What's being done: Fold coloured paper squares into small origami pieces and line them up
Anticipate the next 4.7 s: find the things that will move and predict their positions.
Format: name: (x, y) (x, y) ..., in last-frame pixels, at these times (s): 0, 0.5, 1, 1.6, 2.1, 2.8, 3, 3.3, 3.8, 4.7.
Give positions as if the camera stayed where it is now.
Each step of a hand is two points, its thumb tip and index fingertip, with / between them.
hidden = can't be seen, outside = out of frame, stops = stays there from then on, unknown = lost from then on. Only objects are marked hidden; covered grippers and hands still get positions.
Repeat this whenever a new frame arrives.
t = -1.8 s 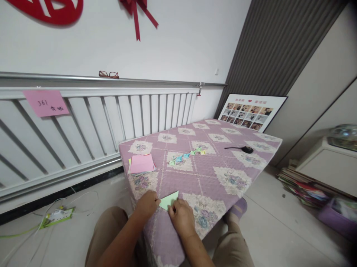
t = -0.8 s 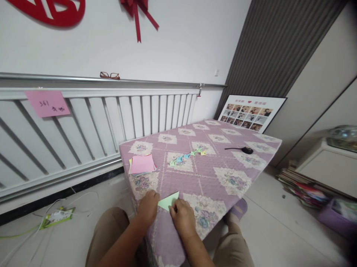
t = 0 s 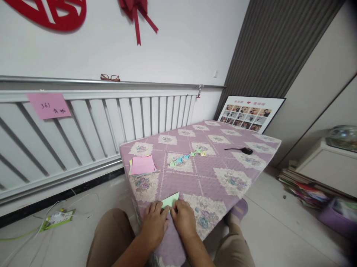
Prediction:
light green origami paper: (170, 200) (170, 200) (169, 204) (170, 203) (170, 200) (175, 206) (174, 212) (171, 216) (169, 226) (167, 221)
left hand: (167, 220)/(170, 207) (169, 224)/(172, 208) (169, 225)/(172, 211) (169, 223)/(171, 211) (167, 224)/(168, 206) (171, 218)/(170, 215) (176, 218)/(174, 220) (173, 219)/(172, 222) (167, 227)/(170, 226) (170, 224)/(170, 213)
right hand: (174, 207)/(174, 210) (174, 204)/(174, 206) (174, 195)/(177, 197) (179, 194)/(182, 187) (171, 208)/(171, 201) (177, 214)/(177, 219) (174, 220)/(173, 227) (178, 221)/(177, 224) (185, 228)/(179, 223) (177, 225)/(174, 230)

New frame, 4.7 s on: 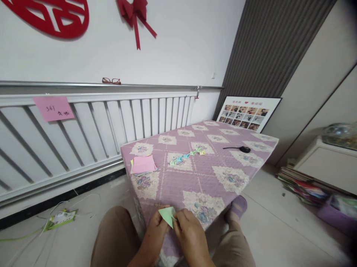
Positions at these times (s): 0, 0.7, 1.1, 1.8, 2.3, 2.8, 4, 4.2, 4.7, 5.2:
light green origami paper: (167, 215) (170, 210) (174, 213) (174, 221) stops
left hand: (171, 217)/(171, 208) (173, 214)/(176, 218) (169, 215)/(175, 210) (166, 216)/(172, 212) (169, 215)/(174, 211) (170, 225)/(176, 219) (168, 260)/(174, 233) unknown
right hand: (177, 219)/(175, 223) (178, 218)/(175, 219) (180, 217)/(180, 219) (184, 220)/(180, 219) (185, 225)/(177, 217) (184, 225)/(176, 219) (179, 215)/(174, 205) (183, 213)/(178, 207) (178, 237)/(172, 223) (177, 234)/(172, 224)

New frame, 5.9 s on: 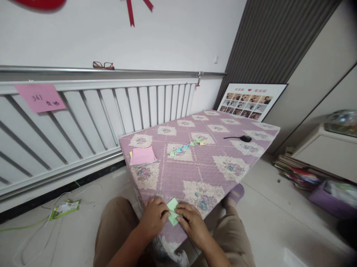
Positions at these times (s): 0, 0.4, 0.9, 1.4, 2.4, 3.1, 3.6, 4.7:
left hand: (168, 213)/(170, 213) (167, 207)/(167, 211) (166, 205)/(164, 208) (166, 205)/(169, 205) (167, 210)/(171, 211) (166, 207)/(170, 207) (167, 211)/(172, 208) (170, 217)/(173, 209)
right hand: (177, 217)/(173, 213) (178, 210)/(177, 214) (179, 205)/(182, 211) (182, 206)/(181, 208) (182, 214)/(176, 210) (175, 203)/(177, 205) (176, 197)/(178, 199) (175, 219)/(175, 214)

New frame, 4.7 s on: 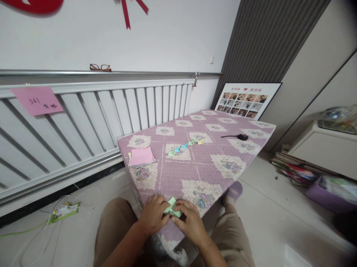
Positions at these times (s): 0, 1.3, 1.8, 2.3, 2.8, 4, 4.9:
light green origami paper: (172, 208) (175, 204) (173, 209) (171, 214) (171, 213) (173, 215) (173, 212)
left hand: (168, 215)/(171, 207) (167, 205)/(168, 209) (167, 205)/(166, 209) (167, 207)/(169, 209) (165, 223)/(173, 215) (164, 230)/(172, 224) (172, 213)/(172, 213)
right hand: (174, 217)/(173, 212) (176, 206)/(174, 208) (178, 207)/(176, 209) (181, 211)/(176, 211) (180, 215)/(173, 211) (176, 212)/(174, 210) (174, 207)/(178, 215)

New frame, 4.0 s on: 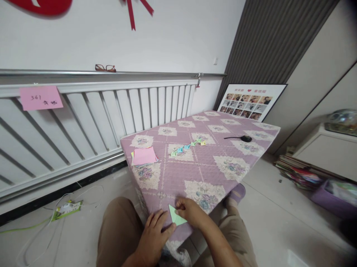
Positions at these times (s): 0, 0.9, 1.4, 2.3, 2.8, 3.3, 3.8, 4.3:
light green origami paper: (176, 216) (177, 212) (177, 219) (173, 219) (175, 218) (181, 232) (184, 238) (182, 237)
left hand: (167, 230)/(175, 224) (176, 214)/(176, 214) (173, 216)/(170, 222) (168, 210)/(170, 216) (171, 213)/(172, 207) (175, 233)/(184, 216) (178, 238)/(178, 234) (182, 237)/(176, 236)
right hand: (179, 212)/(177, 211) (178, 207)/(182, 216) (180, 211)/(179, 219) (182, 226)/(172, 226) (180, 226)/(176, 228) (182, 234)/(185, 235) (185, 234)/(188, 236) (185, 240)/(187, 238)

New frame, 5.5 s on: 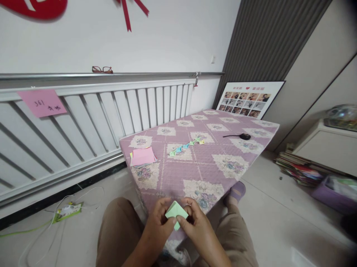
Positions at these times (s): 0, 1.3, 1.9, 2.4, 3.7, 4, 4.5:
left hand: (177, 220)/(174, 202) (176, 222)/(177, 222) (176, 226)/(180, 226) (173, 217)/(174, 221) (168, 212)/(169, 212) (168, 211)/(169, 214) (169, 218)/(171, 216)
right hand: (178, 215)/(180, 203) (177, 209)/(179, 216) (177, 210)/(179, 218) (176, 211)/(174, 211) (182, 214)/(178, 214) (181, 214)/(180, 218) (181, 218)/(179, 223)

